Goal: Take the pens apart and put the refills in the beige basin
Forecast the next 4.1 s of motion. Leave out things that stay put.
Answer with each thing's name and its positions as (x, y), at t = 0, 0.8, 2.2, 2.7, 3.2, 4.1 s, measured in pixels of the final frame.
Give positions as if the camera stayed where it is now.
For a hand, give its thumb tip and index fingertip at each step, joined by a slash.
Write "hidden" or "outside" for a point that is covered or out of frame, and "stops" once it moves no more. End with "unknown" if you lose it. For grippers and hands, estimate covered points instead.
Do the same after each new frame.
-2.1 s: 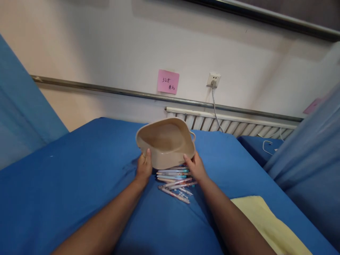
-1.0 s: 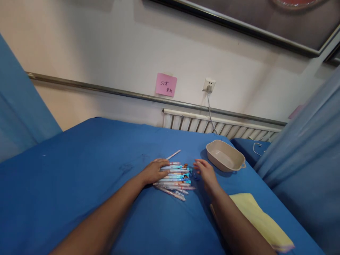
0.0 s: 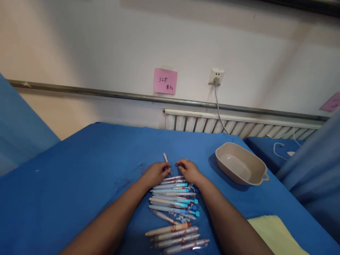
white and pink patterned pen: (167, 161) (170, 164) (173, 160) stops
left hand: (170, 170)/(171, 168) (166, 164)/(167, 164) (169, 161)/(170, 162) (169, 161)/(169, 166) (168, 159)/(168, 160) (169, 160)/(169, 161)
right hand: (180, 168)/(176, 165) (179, 163)/(178, 165) (181, 158)/(183, 162) stops

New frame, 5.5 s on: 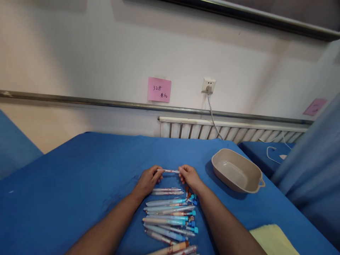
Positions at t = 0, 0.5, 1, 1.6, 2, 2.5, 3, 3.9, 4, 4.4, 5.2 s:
white and pink patterned pen: (167, 189) (167, 189) (167, 189) (167, 189) (167, 189) (167, 189) (165, 190) (169, 175) stops
left hand: (164, 171)/(164, 174) (161, 169)/(162, 168) (156, 168)/(157, 169) (163, 173)/(165, 175) (160, 171)/(161, 172) (162, 174)/(163, 171) (163, 176)/(162, 176) (164, 176)/(165, 173) (165, 176)/(166, 175) (164, 173)/(166, 171) (163, 170)/(165, 169)
right hand: (178, 167)/(180, 174) (178, 167)/(180, 173) (181, 167)/(181, 171) (178, 171)/(178, 173) (181, 169)/(181, 170) (182, 171)/(181, 171) (170, 190)/(170, 186) (176, 173)/(180, 180) stops

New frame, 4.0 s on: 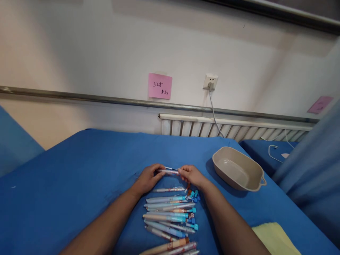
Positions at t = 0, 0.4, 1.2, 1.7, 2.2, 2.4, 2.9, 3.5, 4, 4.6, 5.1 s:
white and pink patterned pen: (170, 171) (171, 172) (170, 173) (169, 171) (171, 171) (175, 170) (180, 169) (179, 173) (190, 172) hidden hidden
white patterned pen with charm: (169, 190) (169, 190) (169, 190) (169, 190) (169, 190) (169, 190) (169, 190) (169, 190) (167, 190) (170, 174) (170, 174)
left hand: (165, 173)/(166, 173) (165, 171)/(166, 168) (163, 168)/(165, 166) (161, 165)/(163, 167) (157, 165)/(159, 166) (158, 169)/(160, 170) (161, 173)/(162, 171) (166, 175)/(167, 176) (162, 169)/(163, 169) (165, 172)/(167, 170) (166, 174)/(169, 167)
right hand: (177, 170)/(181, 177) (177, 170)/(181, 176) (177, 171)/(180, 176) (177, 169)/(181, 175) (185, 169)/(187, 172) (187, 168)/(190, 171) (185, 168)/(187, 171) (185, 170)/(187, 173) (173, 192)/(172, 187) (176, 175)/(176, 176) (176, 176)/(176, 175)

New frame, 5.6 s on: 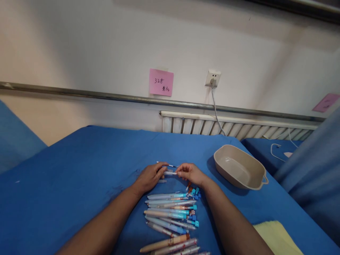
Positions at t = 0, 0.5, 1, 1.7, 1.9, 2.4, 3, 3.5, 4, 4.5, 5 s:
white patterned pen with charm: (171, 173) (170, 173) (171, 174) (173, 176) (178, 176) (179, 171) (196, 171) (196, 171) hidden hidden hidden
light blue pen: (167, 196) (167, 196) (167, 196) (167, 196) (167, 196) (167, 196) (167, 196) (168, 186) (169, 173) (173, 171) (171, 171)
left hand: (167, 170)/(170, 164) (163, 166)/(166, 165) (161, 173)/(165, 169) (162, 176)/(166, 172) (162, 176)/(166, 172) (158, 173)/(163, 169) (159, 168)/(162, 164) (163, 175)/(165, 166) (160, 165)/(163, 161) (168, 170)/(170, 171) (167, 171)/(170, 166)
right hand: (177, 174)/(177, 174) (180, 173)/(180, 173) (187, 177)/(190, 175) (183, 178)/(183, 176) (186, 178)/(186, 176) (188, 173)/(186, 172) (175, 187)/(175, 181) (174, 190)/(173, 188) (176, 173)/(177, 179) (176, 168)/(179, 173) (175, 171)/(178, 172)

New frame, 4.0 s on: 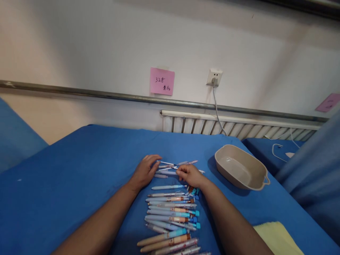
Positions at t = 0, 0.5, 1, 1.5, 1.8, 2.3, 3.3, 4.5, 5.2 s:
left hand: (161, 164)/(164, 161) (168, 170)/(171, 170) (168, 170)/(170, 165) (168, 172)/(171, 163) (168, 175)/(171, 165) (160, 171)/(162, 170) (166, 170)/(168, 169) (161, 189)/(165, 186) (161, 184)/(164, 184)
right hand: (176, 173)/(178, 178) (177, 167)/(180, 172) (176, 170)/(179, 171) (177, 172)/(178, 171) (178, 172)/(179, 170) (185, 171)/(185, 171) (183, 178)/(181, 173) (174, 191)/(172, 188) (174, 184)/(172, 183)

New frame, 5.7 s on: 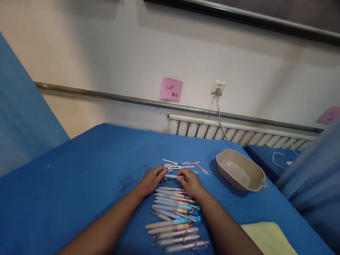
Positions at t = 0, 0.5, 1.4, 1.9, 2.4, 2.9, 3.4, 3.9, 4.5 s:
white pen with grey grip: (172, 189) (172, 189) (172, 189) (172, 189) (170, 188) (170, 180) (172, 174) (173, 175) (173, 177)
left hand: (168, 175)/(170, 173) (165, 170)/(166, 170) (166, 177)/(168, 171) (164, 174)/(165, 173) (163, 172)/(165, 171) (162, 171)/(164, 170) (167, 176)/(169, 172) (168, 175)/(169, 174) (167, 173)/(169, 169)
right hand: (179, 178)/(177, 178) (181, 177)/(180, 176) (182, 177)/(180, 177) (186, 176)/(184, 173) (175, 191)/(175, 187) (179, 182)/(179, 182) (179, 176)/(178, 177) (179, 177)/(177, 178) (178, 179)/(177, 178)

